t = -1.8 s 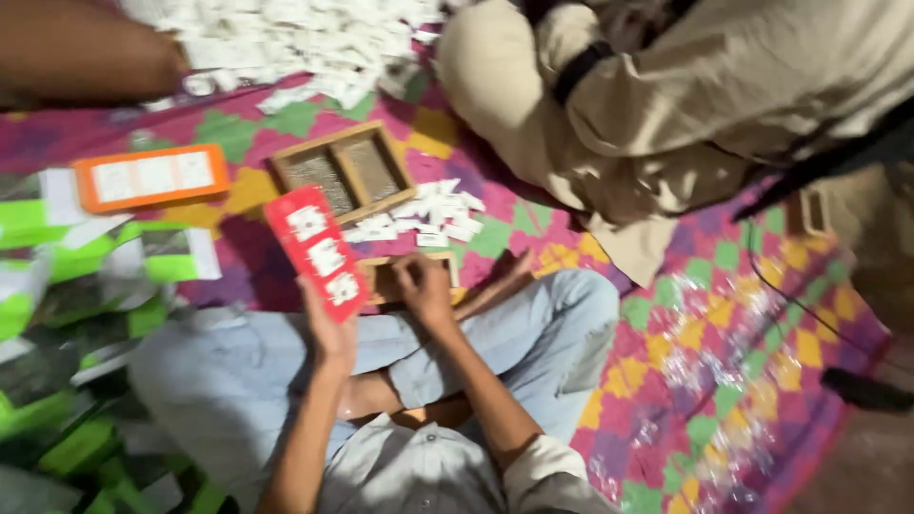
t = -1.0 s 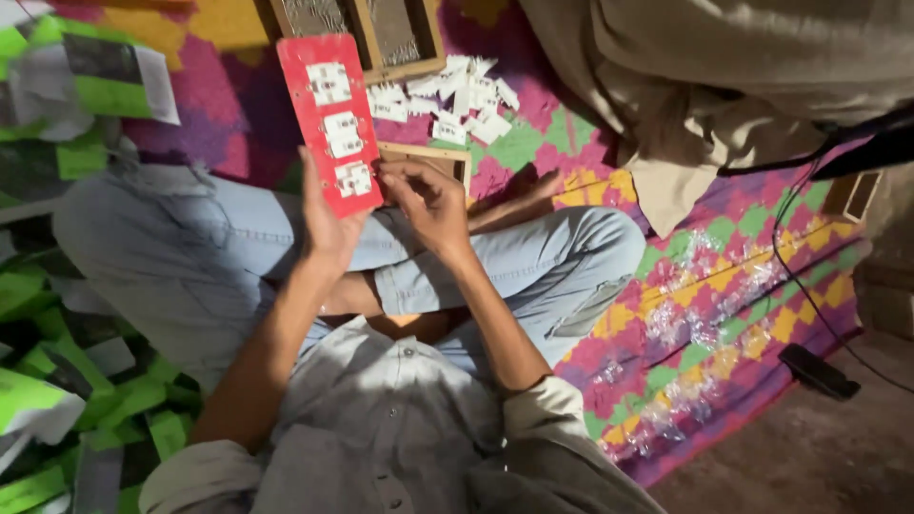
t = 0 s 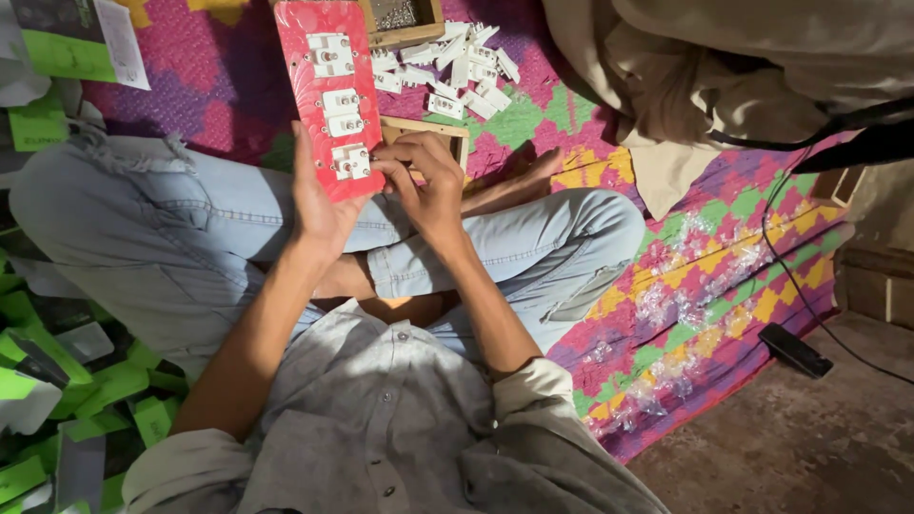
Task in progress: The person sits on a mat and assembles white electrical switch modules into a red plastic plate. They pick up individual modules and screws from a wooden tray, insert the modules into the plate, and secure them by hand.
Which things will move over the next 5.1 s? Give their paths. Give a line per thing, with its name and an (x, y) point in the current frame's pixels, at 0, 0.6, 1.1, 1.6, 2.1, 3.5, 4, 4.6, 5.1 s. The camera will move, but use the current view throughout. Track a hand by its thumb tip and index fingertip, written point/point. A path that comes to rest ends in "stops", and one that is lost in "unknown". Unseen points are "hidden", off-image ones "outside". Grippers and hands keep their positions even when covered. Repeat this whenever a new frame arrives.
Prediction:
red switch plate with white modules: (330, 100) (323, 94) (319, 92) (323, 94) (330, 101) (303, 95) (296, 95) (291, 95) (282, 96)
left hand: (287, 125)/(357, 116) (278, 125)/(347, 106) (276, 123)/(344, 104) (280, 125)/(348, 107) (294, 137)/(343, 112) (264, 126)/(334, 109) (258, 124)/(322, 102) (249, 126)/(301, 94) (242, 126)/(299, 96)
right hand: (382, 162)/(381, 152) (377, 171)/(369, 146) (378, 171)/(373, 143) (377, 168)/(379, 146) (375, 164)/(378, 155) (355, 187)/(366, 154) (354, 187)/(368, 148) (350, 190)/(356, 148) (343, 191)/(348, 159)

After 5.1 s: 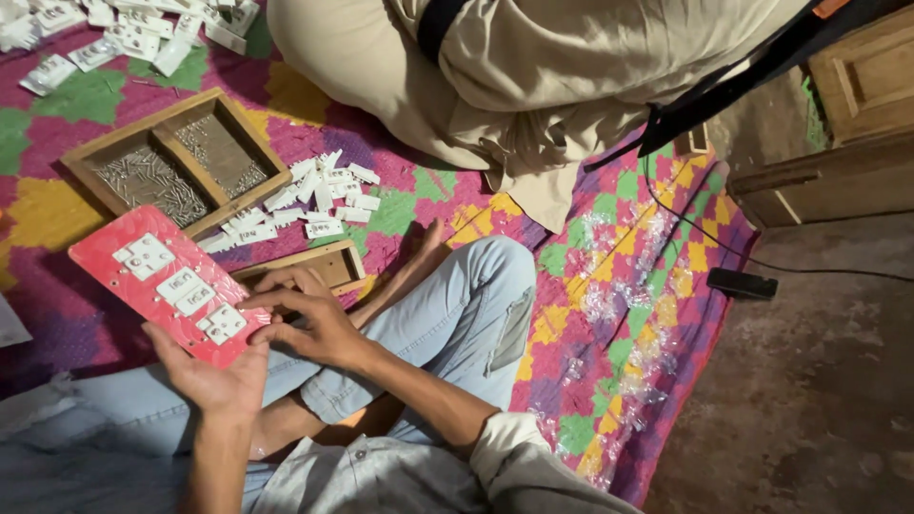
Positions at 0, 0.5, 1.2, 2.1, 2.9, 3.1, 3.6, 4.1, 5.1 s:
red switch plate with white modules: (170, 286) (156, 290) (168, 285) (176, 280) (160, 283) (162, 285) (148, 290) (140, 312) (140, 321)
left hand: (138, 330)/(189, 276) (126, 344)/(183, 292) (139, 328)/(186, 271) (144, 319)/(197, 264) (132, 331)/(189, 282) (132, 341)/(180, 287) (118, 344)/(157, 287) (92, 373)/(126, 318) (88, 389)/(118, 333)
right hand: (257, 342)/(251, 313) (249, 349)/(241, 314) (350, 191)/(365, 145) (353, 186)/(377, 141) (429, 373)/(405, 342) (327, 305)/(325, 289) (311, 320)/(311, 299) (312, 326)/(318, 305) (306, 331)/(311, 307)

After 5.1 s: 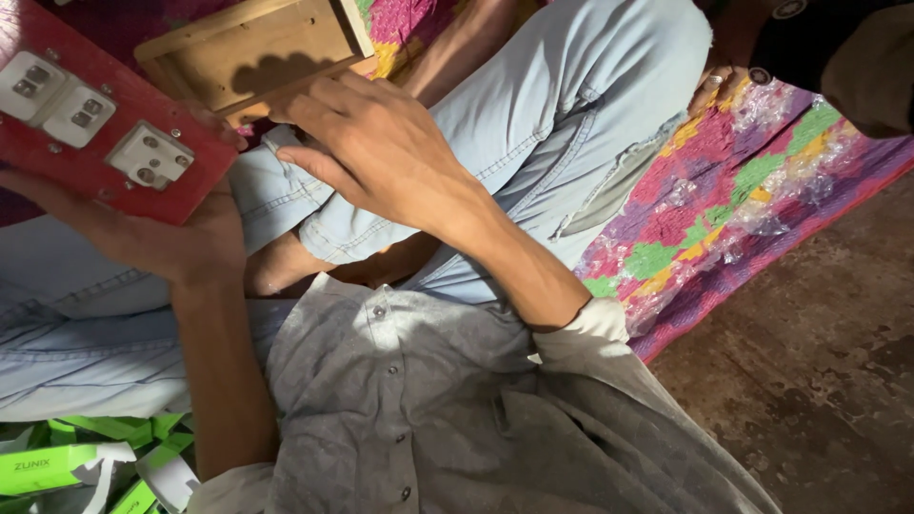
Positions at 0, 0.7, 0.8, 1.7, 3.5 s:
red switch plate with white modules: (64, 109) (62, 94) (63, 84) (256, 33) (229, 144)
left hand: (34, 213)/(49, 121) (37, 203)/(49, 113) (38, 186)/(61, 107) (298, 112)/(175, 87) (280, 141)/(171, 107)
right hand: (283, 160)/(288, 115) (287, 150)/(293, 107) (293, 145)/(300, 106) (293, 45)/(278, 5) (342, 104)/(345, 139)

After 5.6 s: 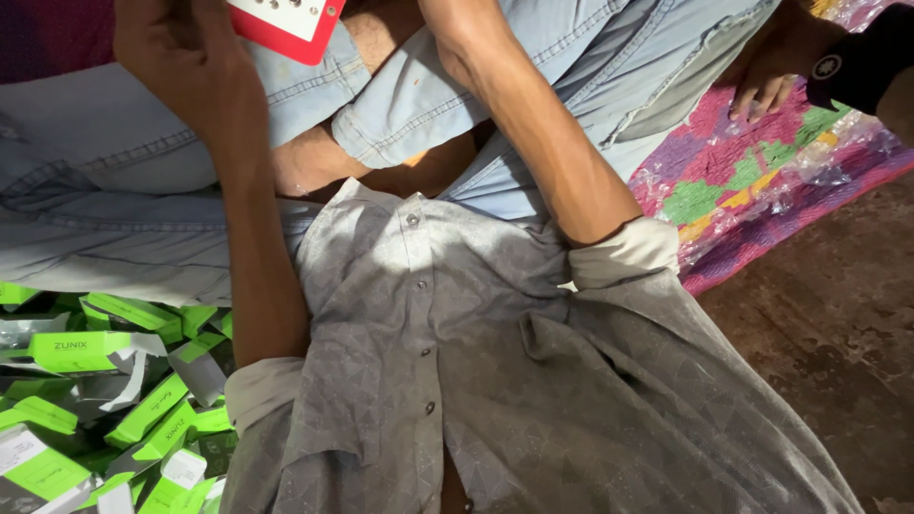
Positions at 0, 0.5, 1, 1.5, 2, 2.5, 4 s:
red switch plate with white modules: (283, 17) (289, 15) outside outside outside outside outside

